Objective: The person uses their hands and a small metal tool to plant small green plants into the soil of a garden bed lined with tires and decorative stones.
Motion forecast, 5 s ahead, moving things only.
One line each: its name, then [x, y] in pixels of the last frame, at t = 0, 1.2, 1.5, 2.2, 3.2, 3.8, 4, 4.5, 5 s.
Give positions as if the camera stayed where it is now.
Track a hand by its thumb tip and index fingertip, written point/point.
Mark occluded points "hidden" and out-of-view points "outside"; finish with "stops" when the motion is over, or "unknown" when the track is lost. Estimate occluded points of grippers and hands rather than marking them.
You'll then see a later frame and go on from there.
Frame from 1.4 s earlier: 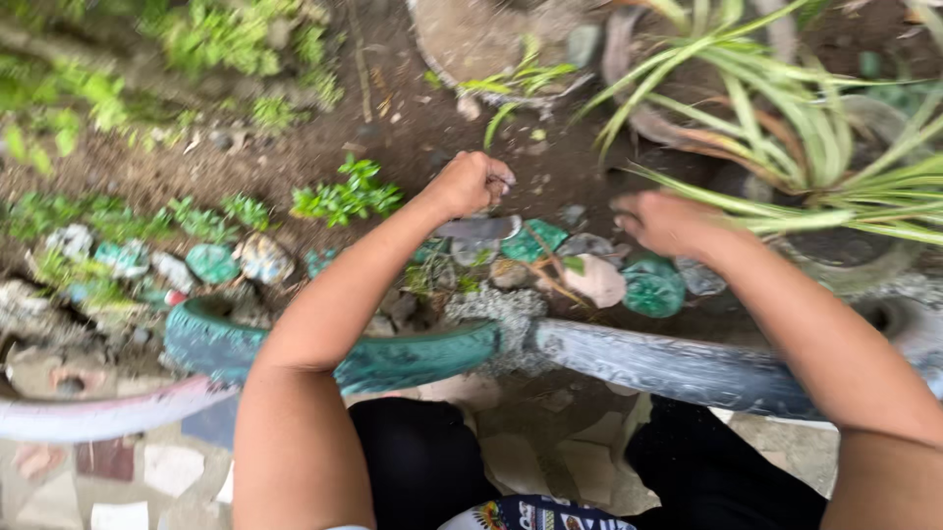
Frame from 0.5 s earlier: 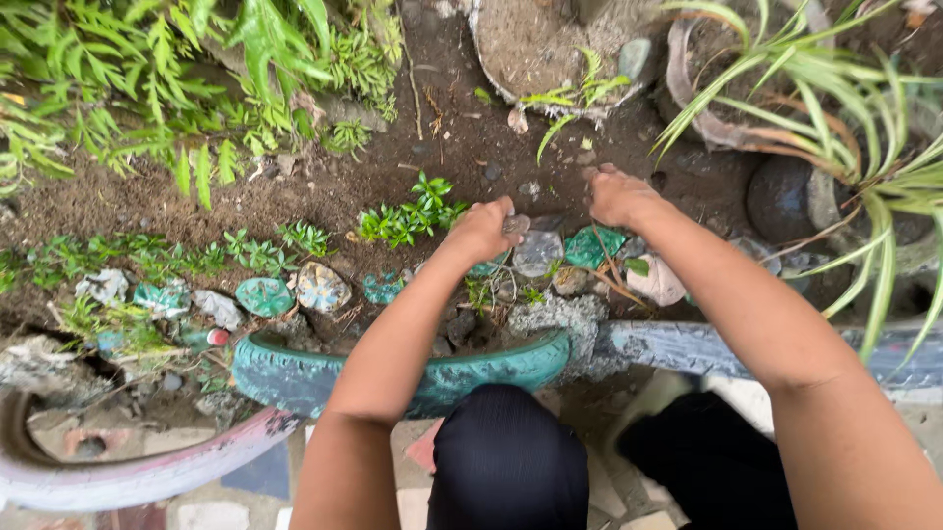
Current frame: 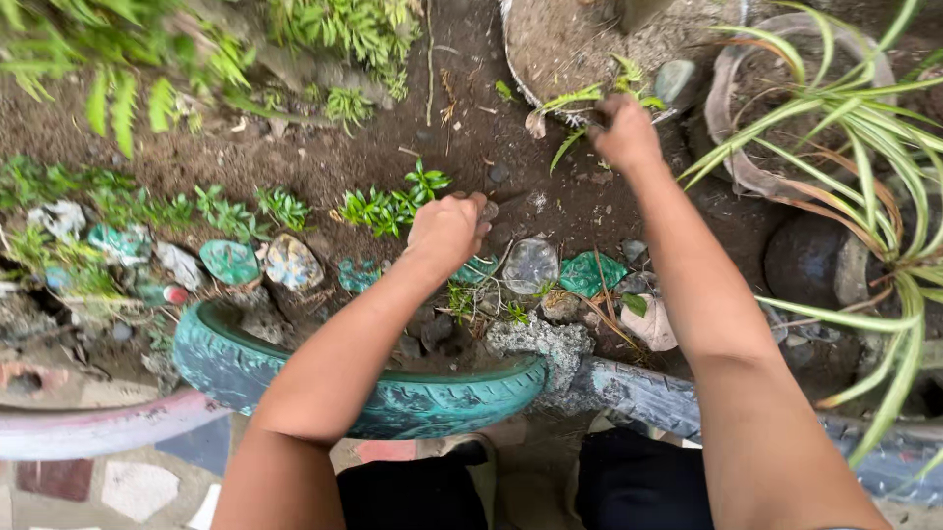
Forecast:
small knife with wooden handle: [498, 209] [466, 180] [461, 181] [456, 173] [413, 158] [421, 158] [415, 155] [440, 180] [466, 209]
weed with long yellow-green leaves: [582, 103] [494, 218] [481, 234] [601, 164] [572, 299] stops
green plant cuttings with pale stems: [477, 300] [477, 300] [448, 278] [546, 157] [550, 148] [550, 148] [550, 148] [550, 148] [557, 153]
left hand: [485, 229]/[475, 210] [464, 202]/[459, 167] [453, 205]/[445, 171] [448, 195]/[437, 161] [418, 190]/[407, 169] [424, 178]/[414, 154] [418, 175]/[408, 150] [433, 203]/[439, 180] [455, 233]/[460, 226]
right hand: [590, 133]/[599, 107] [489, 292]/[494, 269] [485, 276]/[488, 265] [621, 176]/[620, 157] [490, 195]/[484, 165] [501, 251]/[488, 218] [497, 226]/[494, 196] [520, 223]/[515, 216] [552, 212]/[540, 199]

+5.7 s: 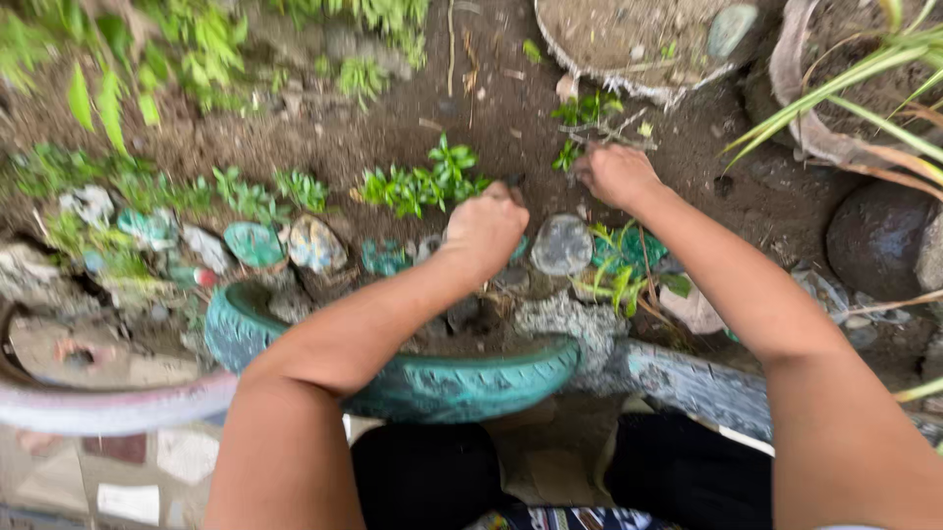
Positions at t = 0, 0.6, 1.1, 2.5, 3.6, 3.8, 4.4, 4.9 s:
small knife with wooden handle: [513, 191] [540, 197] hidden hidden [587, 220] [579, 189] [571, 197] [535, 194]
green plant cuttings with pale stems: [592, 116] [595, 112] [595, 112] [595, 112] [607, 125] [629, 116] [633, 144] [634, 150]
left hand: [501, 215]/[505, 198] [537, 238]/[518, 217] [503, 221]/[505, 218] [489, 201]/[491, 193] [570, 255]/[578, 227] [549, 230]/[567, 197] [542, 236]/[553, 213] [525, 224]/[527, 194]
right hand: [588, 180]/[576, 172] [571, 181]/[568, 168] [582, 154]/[568, 145] [574, 190]/[549, 188] [613, 141]/[609, 129] [648, 128]/[644, 125] [657, 123]/[655, 113] [611, 259]/[610, 245]

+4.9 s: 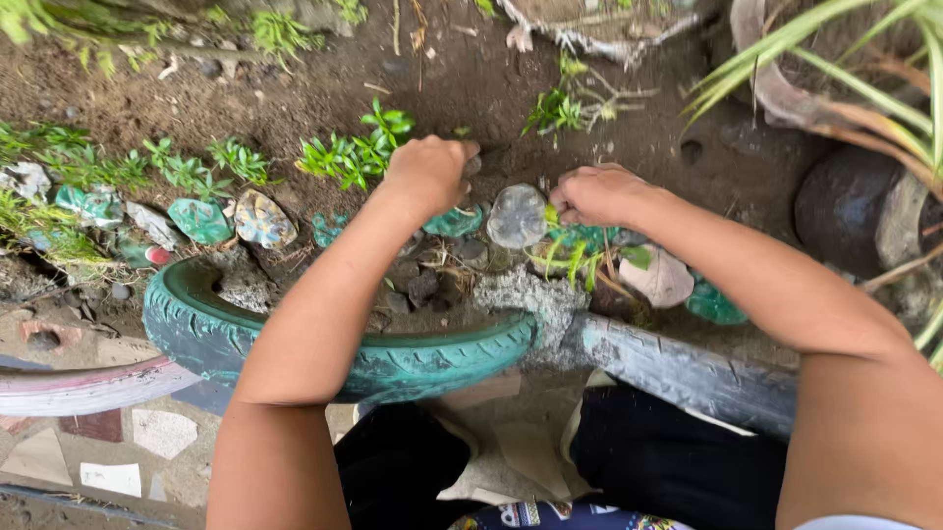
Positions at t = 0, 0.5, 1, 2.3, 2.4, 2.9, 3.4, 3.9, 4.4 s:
small knife with wooden handle: [476, 158] [463, 146] [471, 143] [512, 162] [519, 161] [548, 165] stops
weed with long yellow-green leaves: [572, 261] [572, 261] [560, 268] [623, 271] stops
small gray stone: [635, 197] [635, 197] [635, 197] [620, 182] [629, 176] [676, 140] [680, 144] [681, 156] [685, 154]
left hand: [466, 190]/[469, 158] [457, 162]/[448, 130] [468, 167]/[466, 144] [494, 187]/[502, 154] [500, 186]/[508, 152] [527, 184]/[534, 177] [530, 187]/[540, 173] [538, 188]/[539, 186] [524, 186]/[540, 176]
right hand: [561, 226]/[562, 211] [609, 266]/[615, 266] [556, 251]/[557, 249] [623, 199]/[613, 175] [631, 216]/[610, 178] [681, 183]/[702, 133] [680, 245]/[675, 223] [697, 167]/[700, 161] [679, 159]/[678, 161]

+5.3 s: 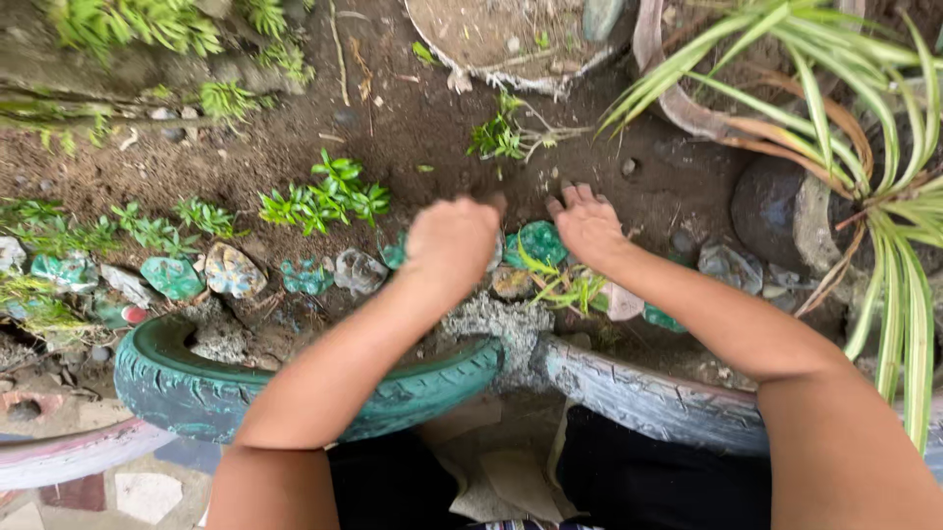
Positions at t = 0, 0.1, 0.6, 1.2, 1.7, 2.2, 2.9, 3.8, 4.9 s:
small knife with wooden handle: [498, 202] [516, 205] [503, 202] [508, 207] [506, 213] [501, 192] [558, 233] [582, 214] [586, 228]
oval gray-green stone: [600, 18] [600, 18] [611, 11] [629, 125] [638, 185] [631, 184] hidden [639, 172] [634, 182]
left hand: [476, 233]/[477, 224] [502, 226]/[510, 209] [493, 236]/[503, 211] [491, 229]/[500, 211] [492, 238]/[503, 215] [481, 215]/[480, 204] [541, 272]/[549, 245] [560, 248]/[569, 215] [558, 251]/[581, 227]
right hand: [568, 222]/[555, 201] [571, 222]/[559, 204] [589, 68]/[578, 15] [632, 147]/[625, 132] [639, 197]/[654, 174] [638, 206]/[631, 192] [618, 205]/[600, 151] [625, 176]/[642, 174] [639, 224]/[643, 190]

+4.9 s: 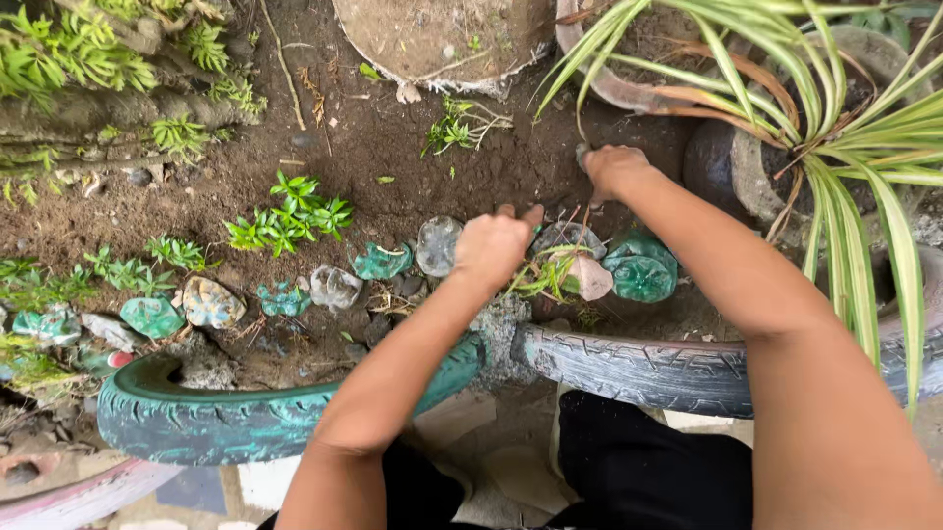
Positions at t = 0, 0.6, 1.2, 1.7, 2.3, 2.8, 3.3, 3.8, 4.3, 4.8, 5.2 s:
small knife with wooden handle: [539, 213] [561, 236] [504, 215] [491, 221] [468, 222] [448, 197] [430, 201] [368, 225] [400, 251] [380, 245] [351, 221]
weed with long yellow-green leaves: [548, 275] [548, 275] [548, 275] [548, 275] [548, 275] [548, 275] [548, 275] [548, 275] [519, 274] [560, 294] [581, 299]
left hand: [517, 239]/[535, 213] [533, 270]/[551, 234] [486, 222]/[506, 216] [477, 228]/[488, 223] [450, 228]/[451, 232] [422, 214]/[444, 208] [410, 209]/[410, 202] [365, 250]/[363, 208] [390, 279]/[388, 237] [374, 271]/[366, 229] [347, 252]/[336, 211]
right hand: [601, 206]/[599, 173] [612, 199]/[596, 176] [558, 226]/[565, 205] [603, 158]/[594, 149] [536, 174]/[531, 168] [534, 231]/[533, 229] [479, 224]/[463, 216] [480, 212]/[474, 206] [549, 273]/[546, 267] [566, 289]/[566, 259] [567, 285]/[549, 272]

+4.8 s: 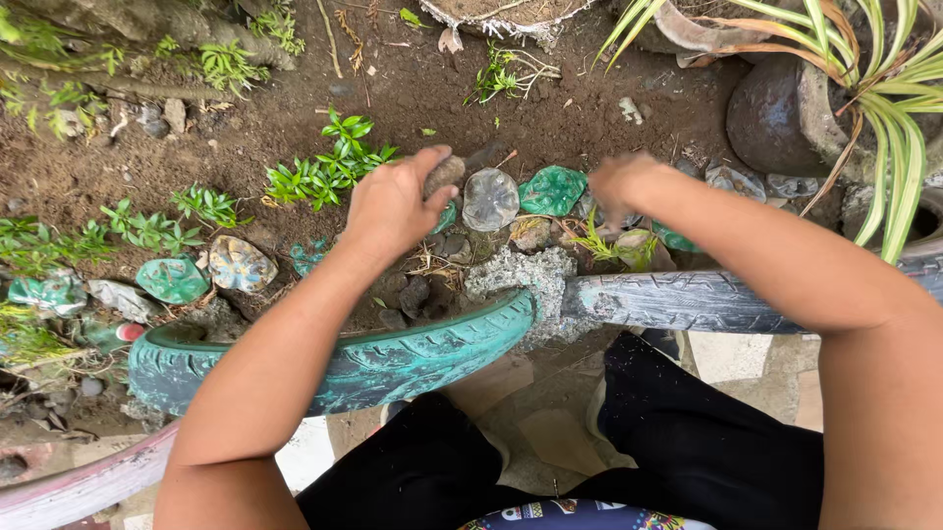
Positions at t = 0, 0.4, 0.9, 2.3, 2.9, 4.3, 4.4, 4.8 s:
small knife with wooden handle: [460, 166] [430, 142] [396, 162] [337, 111] [347, 127] [407, 144] [422, 164] [397, 148]
weed with long yellow-green leaves: [607, 243] [617, 257] [616, 267] stops
left hand: [453, 194]/[445, 150] [425, 174]/[414, 131] [379, 199]/[380, 180] [328, 149]/[340, 108] [334, 156]/[341, 132] [388, 171]/[394, 139] [407, 188]/[414, 176] [385, 177]/[384, 176]
right hand: [618, 234]/[614, 207] [609, 237]/[588, 227] [523, 174]/[519, 169] [428, 65]/[420, 56] [385, 65]/[366, 60] [514, 192]/[501, 180] [497, 189]/[485, 176] [478, 187]/[475, 164]

